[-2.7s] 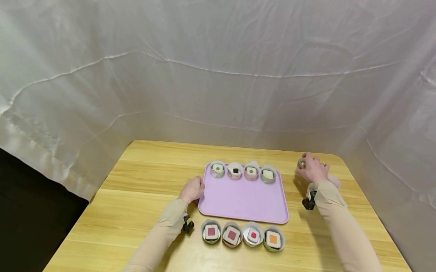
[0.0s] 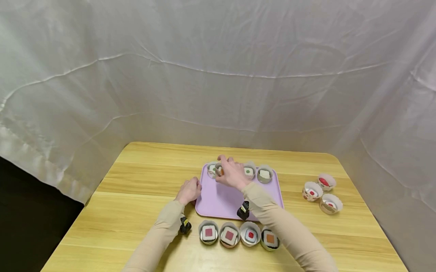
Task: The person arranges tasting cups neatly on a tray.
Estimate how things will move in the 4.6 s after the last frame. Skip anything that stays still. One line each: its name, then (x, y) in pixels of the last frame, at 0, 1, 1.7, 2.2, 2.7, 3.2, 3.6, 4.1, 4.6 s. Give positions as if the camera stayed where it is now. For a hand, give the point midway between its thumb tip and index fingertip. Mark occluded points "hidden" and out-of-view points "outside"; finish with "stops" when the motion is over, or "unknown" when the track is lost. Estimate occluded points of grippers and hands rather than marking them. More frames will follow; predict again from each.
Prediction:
paper cup with orange-topped sushi piece: (221, 170) (214, 180) (214, 185) stops
right hand: (219, 169) (213, 182) (215, 186) (214, 182) (213, 182) (213, 182) (214, 182) (214, 181) (216, 178)

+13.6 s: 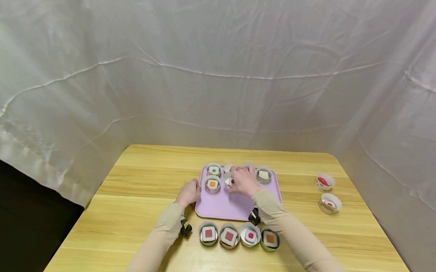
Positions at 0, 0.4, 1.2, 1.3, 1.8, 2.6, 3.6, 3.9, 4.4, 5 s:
right hand: (231, 182) (230, 184) (230, 183) (230, 183) (230, 184) (234, 181) (265, 175) (280, 173) (310, 169) (323, 169)

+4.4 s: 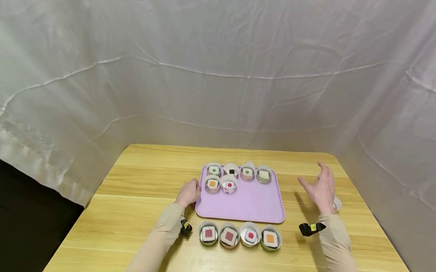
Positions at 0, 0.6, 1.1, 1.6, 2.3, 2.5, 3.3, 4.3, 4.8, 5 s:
pink paper cup with red-topped sushi piece: (325, 182) (325, 182) (325, 182) (324, 181) (324, 180) (323, 180) (324, 179) (325, 178) (321, 175) (319, 173)
right hand: (310, 170) (323, 169) (323, 173) (321, 178) (323, 180) (323, 180) (324, 177) (324, 176) (318, 172) (317, 171)

